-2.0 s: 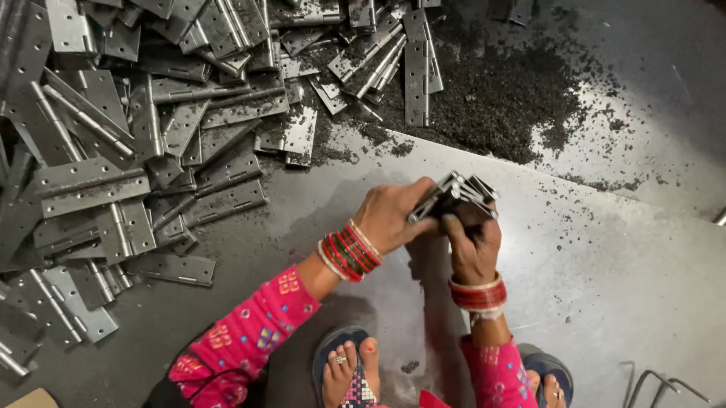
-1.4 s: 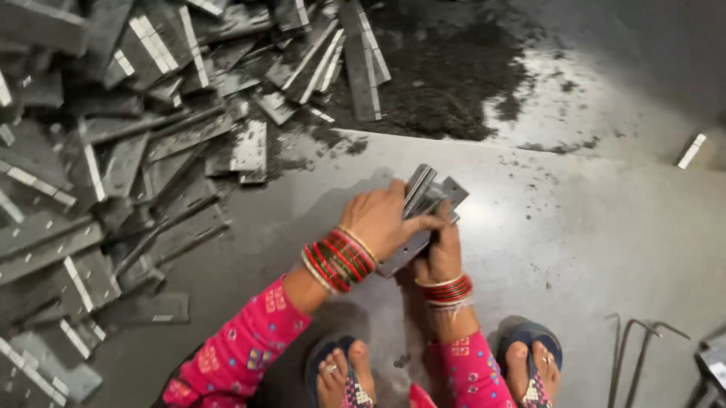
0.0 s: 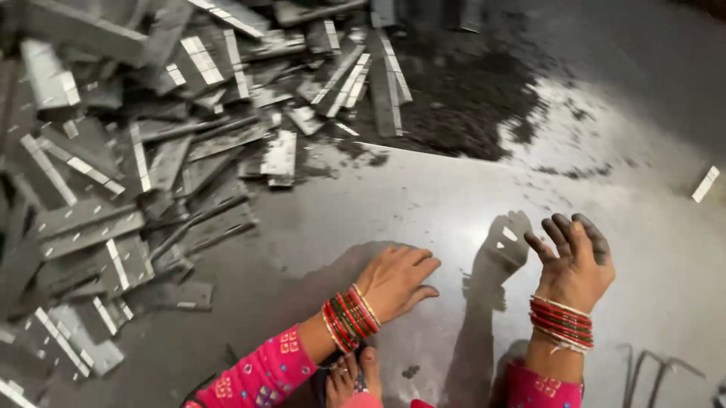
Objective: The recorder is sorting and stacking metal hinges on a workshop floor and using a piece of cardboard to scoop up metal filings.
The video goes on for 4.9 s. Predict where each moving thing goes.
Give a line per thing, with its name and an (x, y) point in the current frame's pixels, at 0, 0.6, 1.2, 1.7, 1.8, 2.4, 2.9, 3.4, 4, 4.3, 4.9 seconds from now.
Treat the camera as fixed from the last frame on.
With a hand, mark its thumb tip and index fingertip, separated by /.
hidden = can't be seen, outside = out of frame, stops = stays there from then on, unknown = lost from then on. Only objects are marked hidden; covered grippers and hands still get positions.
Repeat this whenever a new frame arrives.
bunch of steel hinges: (357, 79) (324, 73) (346, 88) (344, 81) (339, 84) (322, 211) (295, 251) (281, 270) (295, 297) (260, 326) (276, 309)
left hand: (434, 291)/(434, 262) (324, 110)/(293, 73) (324, 82)/(314, 76) (337, 112)/(324, 95) (339, 114)/(324, 100) (343, 232)/(319, 174) (331, 278)/(307, 204) (311, 288)/(300, 249) (309, 295)/(300, 270) (305, 315)/(276, 265) (316, 313)/(297, 266)
right hand: (578, 222)/(577, 214) (348, 98)/(370, 66) (351, 85)/(355, 91) (354, 95)/(363, 100) (353, 97)/(357, 104) (345, 228)/(351, 193) (338, 241)/(338, 207) (319, 279)/(313, 252) (331, 295)/(323, 268) (320, 308)/(314, 282) (319, 315)/(307, 264)

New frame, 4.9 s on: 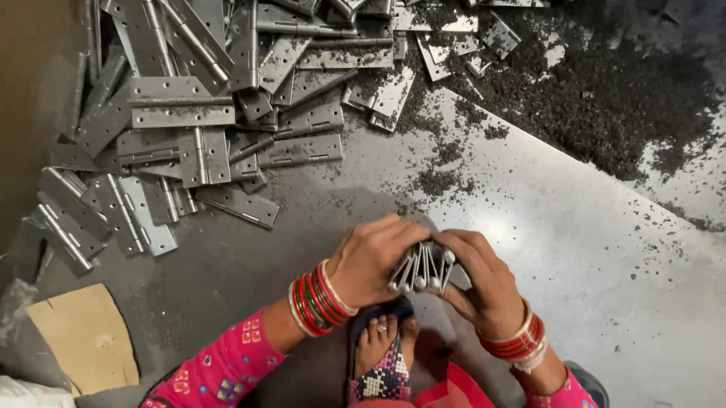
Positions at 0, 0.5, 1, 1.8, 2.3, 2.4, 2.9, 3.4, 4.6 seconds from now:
bunch of steel hinges: (425, 267) (435, 222) (522, 247) hidden hidden hidden hidden hidden hidden
left hand: (425, 281)/(428, 232) (447, 253)/(441, 212) (540, 261)/(517, 213) (559, 315)/(573, 284) (518, 317)/(529, 287) (481, 307)/(481, 279) (360, 258)/(348, 233) (231, 222)/(184, 210) (423, 155)/(393, 138)
right hand: (426, 285)/(437, 234) (440, 249)/(446, 223) (530, 226)/(517, 216) outside outside (636, 281)/(701, 280) (419, 259)/(425, 238) (372, 235)/(374, 212) (432, 189)/(437, 150)

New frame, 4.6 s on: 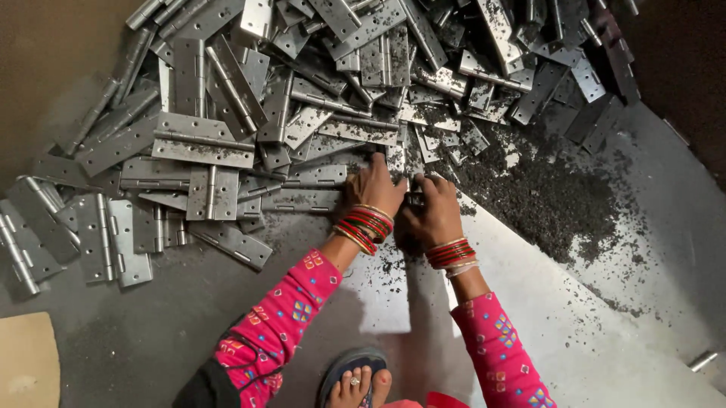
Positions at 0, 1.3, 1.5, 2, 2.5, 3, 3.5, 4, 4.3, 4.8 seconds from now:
steel hinge: hidden (402, 190) (399, 193) (413, 186) (405, 194) (400, 211) (380, 209) hidden hidden hidden
steel hinge: hidden hidden hidden hidden (442, 158) (434, 216) (420, 216) stops
steel hinge: hidden hidden hidden hidden hidden hidden hidden (468, 151) (492, 220) (437, 284)
left hand: (402, 181)/(378, 162) (406, 213)/(381, 184) (400, 224)/(379, 203) (417, 227)/(394, 192) (405, 224)/(388, 198) (411, 234)/(387, 209) (380, 222)/(368, 192) (408, 241)/(393, 206) (409, 231)/(396, 205) (402, 231)/(394, 206)
right hand: (408, 210)/(418, 178) (418, 149)/(476, 128) (418, 143)/(468, 127) (428, 148)/(470, 128) (455, 197)/(474, 184) (423, 253)/(441, 246) (437, 201)/(465, 181) (465, 180)/(487, 175) (494, 230)/(488, 230) (440, 162)/(421, 137)

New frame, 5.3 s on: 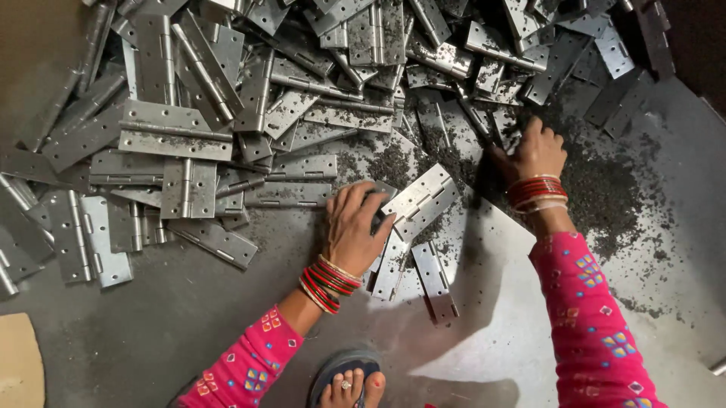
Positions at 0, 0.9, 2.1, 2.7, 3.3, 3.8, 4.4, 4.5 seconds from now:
stack of steel hinges: (499, 130) (526, 208) (533, 237) (530, 272) (528, 280) (559, 299) (524, 294) (506, 293)
steel hinge: (421, 202) (421, 202) (443, 177) (455, 209) hidden hidden hidden hidden
steel hinge: (434, 281) (434, 281) (434, 281) (434, 281) (435, 249) (505, 269) hidden hidden
steel hinge: hidden hidden hidden hidden hidden hidden (463, 224) (483, 230)
left hand: (392, 218)/(385, 195) (390, 217)/(384, 195) (444, 195)/(428, 157) (449, 195)/(439, 200) (446, 280)/(444, 277) (472, 265)/(483, 270) (482, 206)/(453, 176) (491, 241)/(475, 228)
right hand: (493, 149)/(528, 124) (491, 209)/(518, 198) (509, 243)/(529, 233) (528, 256)/(519, 254) (542, 266)/(526, 262) (592, 289)/(566, 280) (550, 276)/(526, 271) (539, 274)/(510, 267)

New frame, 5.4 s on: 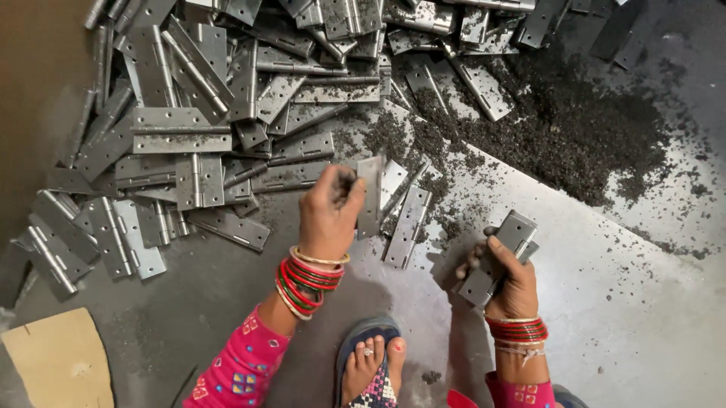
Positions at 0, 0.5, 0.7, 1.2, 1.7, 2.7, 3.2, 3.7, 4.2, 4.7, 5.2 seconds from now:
stack of steel hinges: (499, 261) (482, 256) (503, 256) (496, 254) (571, 272) (506, 254) (507, 257) (508, 263) (509, 262) (483, 261) (487, 260)
steel hinge: (407, 227) (417, 211) (420, 206) (433, 209) (453, 221) (475, 234) hidden hidden hidden hidden hidden
steel hinge: hidden (442, 177) (442, 177) (442, 177) (442, 177) (442, 177) (434, 179) (464, 195) (426, 180) hidden hidden
left hand: (363, 182)/(356, 183) (449, 208)/(444, 201) (428, 228)/(405, 203) (425, 223)/(417, 203) (421, 238)/(419, 225) (471, 230)/(453, 199) (418, 214)/(404, 185) (425, 198)/(427, 186) (398, 177)/(370, 125) (390, 201)/(378, 174) (376, 180)/(372, 171)
right hand: (496, 241)/(488, 231) (479, 246)/(475, 235) (501, 245)/(495, 228) (496, 241)/(490, 230) (540, 248)/(576, 239) (519, 245)/(505, 231) (503, 248)/(497, 238) (502, 252)/(502, 239) (508, 248)/(505, 234) (486, 250)/(477, 235) (490, 249)/(480, 235)

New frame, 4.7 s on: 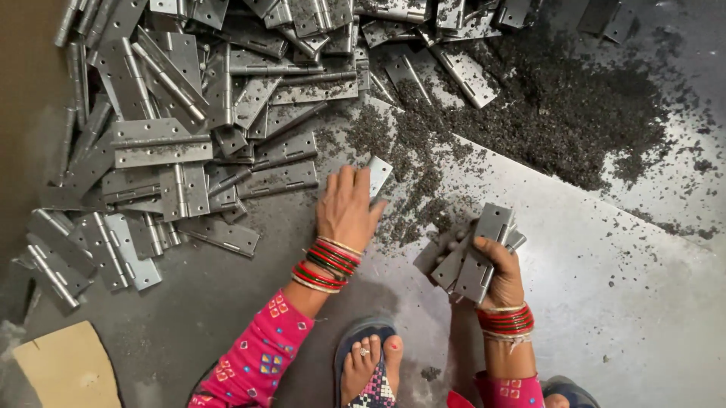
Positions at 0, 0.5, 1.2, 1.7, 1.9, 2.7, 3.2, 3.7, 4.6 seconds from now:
stack of steel hinges: (481, 254) (484, 253) (486, 253) (508, 253) (524, 255) (551, 255) (527, 261) (496, 273) hidden
steel hinge: (372, 181) (380, 188) (308, 196) (362, 102) (489, 144) (519, 155) (416, 177) (528, 242) hidden
left hand: (382, 201)/(367, 175) (367, 181)/(361, 172) (284, 171)/(304, 170) (372, 127)/(367, 119) (479, 164)/(475, 154) (515, 172)/(503, 160) (412, 181)/(406, 167) (510, 263)/(513, 241) (434, 227)/(436, 215)
right hand: (482, 243)/(473, 228) (487, 242)/(476, 228) (487, 242)/(477, 226) (513, 243)/(506, 225) (529, 244)/(523, 226) (565, 246)/(556, 232) (535, 246)/(521, 236) (510, 247)/(496, 233) outside

